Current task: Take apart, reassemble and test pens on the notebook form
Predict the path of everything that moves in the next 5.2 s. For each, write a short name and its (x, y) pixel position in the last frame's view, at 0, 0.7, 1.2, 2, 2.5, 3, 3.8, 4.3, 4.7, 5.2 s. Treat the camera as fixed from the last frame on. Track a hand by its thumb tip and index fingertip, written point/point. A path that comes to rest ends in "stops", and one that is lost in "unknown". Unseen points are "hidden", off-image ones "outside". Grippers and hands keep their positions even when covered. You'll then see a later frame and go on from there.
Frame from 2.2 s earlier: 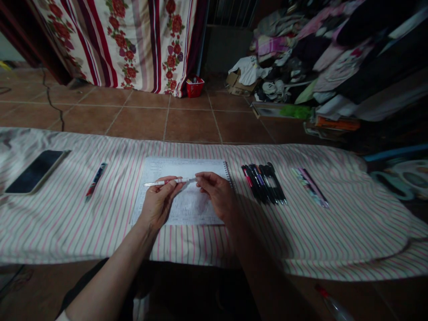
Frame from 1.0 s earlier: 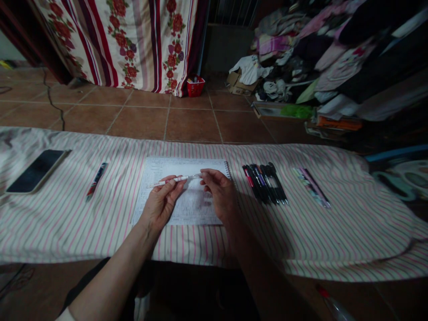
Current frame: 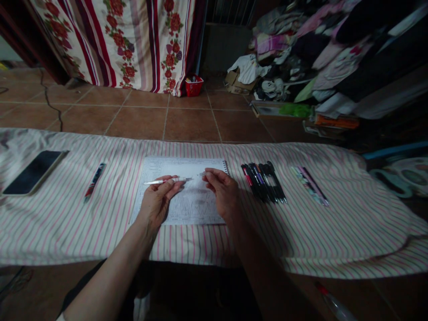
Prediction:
white pen barrel: (165, 182) (169, 183) (173, 178) (173, 178) (173, 178) (173, 178) (173, 178) (173, 178) (173, 178) (185, 181)
small pen tip cone: (202, 174) (206, 175) (207, 176) (208, 182) (208, 182) (217, 179) hidden hidden hidden hidden
left hand: (172, 181)/(170, 178) (172, 183)/(174, 182) (175, 182)/(178, 183) (204, 186)/(205, 181) (201, 184)/(202, 185) (199, 183)/(200, 183) (204, 185)/(206, 185) (206, 185)/(206, 187) (206, 186)/(208, 187) (187, 182)/(193, 180)
right hand: (206, 172)/(206, 170) (210, 173)/(210, 172) (212, 174)/(211, 172) (212, 178)/(209, 175) (211, 179)/(209, 176) (218, 176)/(218, 173) (221, 181)/(218, 180) (223, 180)/(222, 178) stops

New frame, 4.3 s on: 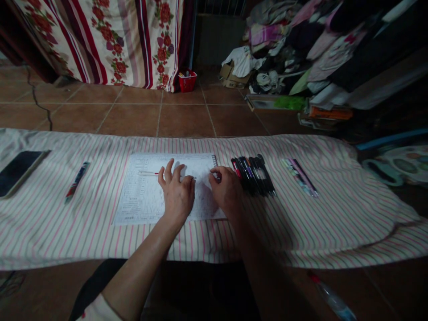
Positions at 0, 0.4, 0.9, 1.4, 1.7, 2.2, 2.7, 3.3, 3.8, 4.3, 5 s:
white pen barrel: (154, 174) (154, 174) (164, 176) (162, 178) (160, 178) (159, 187) (161, 188) (153, 188) (147, 187) (150, 190) (163, 192)
thin white ink refill: hidden hidden hidden hidden hidden hidden (178, 183) (185, 176) (179, 174) (177, 176) (188, 182)
left hand: (193, 180)/(194, 182) (193, 181)/(195, 182) (173, 178)/(180, 176) (161, 176)/(166, 175) (160, 180)/(166, 177) (167, 189)/(168, 184) (167, 189)/(167, 184) (158, 189)/(159, 185) (154, 190)/(157, 185) (157, 191)/(160, 190) (165, 192)/(167, 192)
right hand: (211, 175)/(210, 173) (212, 176)/(209, 174) (212, 175)/(207, 171) (201, 173)/(195, 170) (189, 174)/(187, 171) (179, 175)/(181, 178) (182, 175)/(184, 178) (205, 164)/(204, 167) (192, 167)/(194, 166) (188, 169)/(191, 166) (200, 171)/(198, 167)

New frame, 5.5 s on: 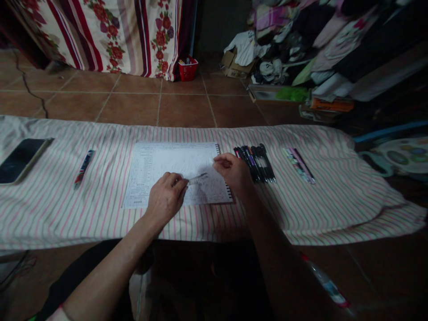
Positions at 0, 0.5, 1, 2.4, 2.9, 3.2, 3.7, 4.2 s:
white pen barrel: (187, 182) (187, 177) (187, 175) (167, 170) (165, 166) (173, 172) (184, 174) (180, 174)
thin white ink refill: (199, 176) (197, 175) (198, 172) (182, 175) (171, 161) (181, 167) (198, 168) (195, 165)
left hand: (187, 187)/(188, 182) (186, 181)/(186, 179) (185, 178)/(184, 177) (166, 173)/(171, 166) (164, 172)/(166, 166) (178, 175)/(175, 171) (179, 176)/(180, 176) (179, 175)/(178, 173)
right hand: (213, 164)/(213, 161) (205, 177)/(202, 176) (205, 174)/(202, 171) (196, 172)/(190, 169) (217, 164)/(212, 160) (224, 160)/(220, 157) (227, 159)/(222, 156) (205, 182)/(203, 180)

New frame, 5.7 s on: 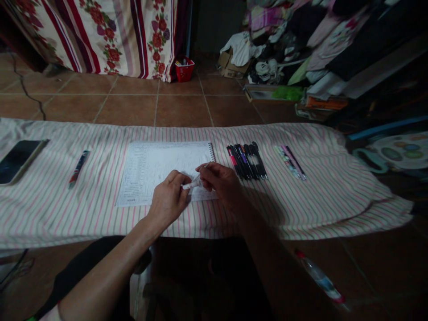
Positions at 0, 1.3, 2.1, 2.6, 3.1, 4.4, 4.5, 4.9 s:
white pen barrel: (187, 185) (182, 181) (187, 177) (178, 173) (178, 174) (188, 175) stops
thin white ink refill: (205, 169) (209, 168) (197, 169) (184, 166) (184, 167) hidden hidden hidden
tiny pen spring: hidden hidden hidden hidden (201, 185) (199, 170) (198, 169) (194, 170)
left hand: (183, 186)/(189, 184) (182, 182)/(185, 184) (188, 179)/(192, 182) (181, 175)/(183, 175) (182, 175)/(182, 177) (193, 177)/(193, 177) stops
right hand: (200, 168)/(198, 171) (220, 158)/(215, 165) (193, 171)/(186, 168) (209, 174)/(206, 170) (203, 187)/(199, 187) (205, 164)/(202, 162) (203, 165)/(200, 163) (200, 166)/(197, 163)

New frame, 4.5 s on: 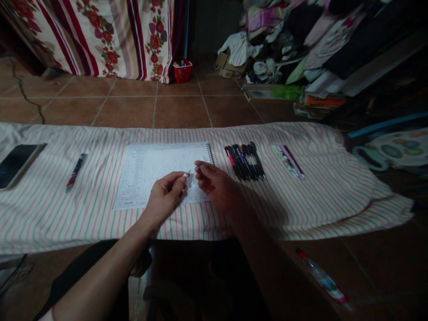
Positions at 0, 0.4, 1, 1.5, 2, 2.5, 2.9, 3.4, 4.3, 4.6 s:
tiny pen spring: (195, 170) (191, 172) (191, 174) (190, 174) (189, 174) (189, 173) (189, 172) (188, 171) (181, 172) (183, 171)
right hand: (200, 166)/(197, 164) (197, 168)/(194, 164) (196, 168)/(192, 165) (195, 168)/(191, 166) (192, 170)/(188, 168) (189, 174)/(183, 169) (190, 172)/(188, 164) (195, 168)/(193, 160) (207, 157)/(203, 153) (202, 158)/(202, 155)

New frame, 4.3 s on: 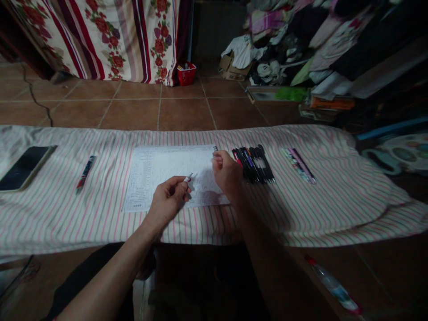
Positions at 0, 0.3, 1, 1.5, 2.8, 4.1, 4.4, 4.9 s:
white pen barrel: (187, 180) (189, 179) (193, 180) (193, 181) (193, 181) (195, 191) (190, 183) (193, 189)
small pen tip cone: hidden hidden hidden (204, 170) (198, 175) (200, 189) (195, 180) (198, 187)
left hand: (192, 183)/(192, 183) (194, 182)/(193, 182) (197, 182)/(197, 184) (197, 183)/(198, 185) (197, 183)/(199, 183) (193, 193)/(198, 188) (187, 187)/(192, 183) (191, 191)/(196, 186)
right hand: (215, 161)/(210, 156) (211, 162)/(210, 158) (209, 166)/(208, 162) (206, 168)/(205, 166) (198, 176)/(198, 173) (197, 179)/(199, 195) (198, 182)/(195, 178) (196, 183)/(198, 192)

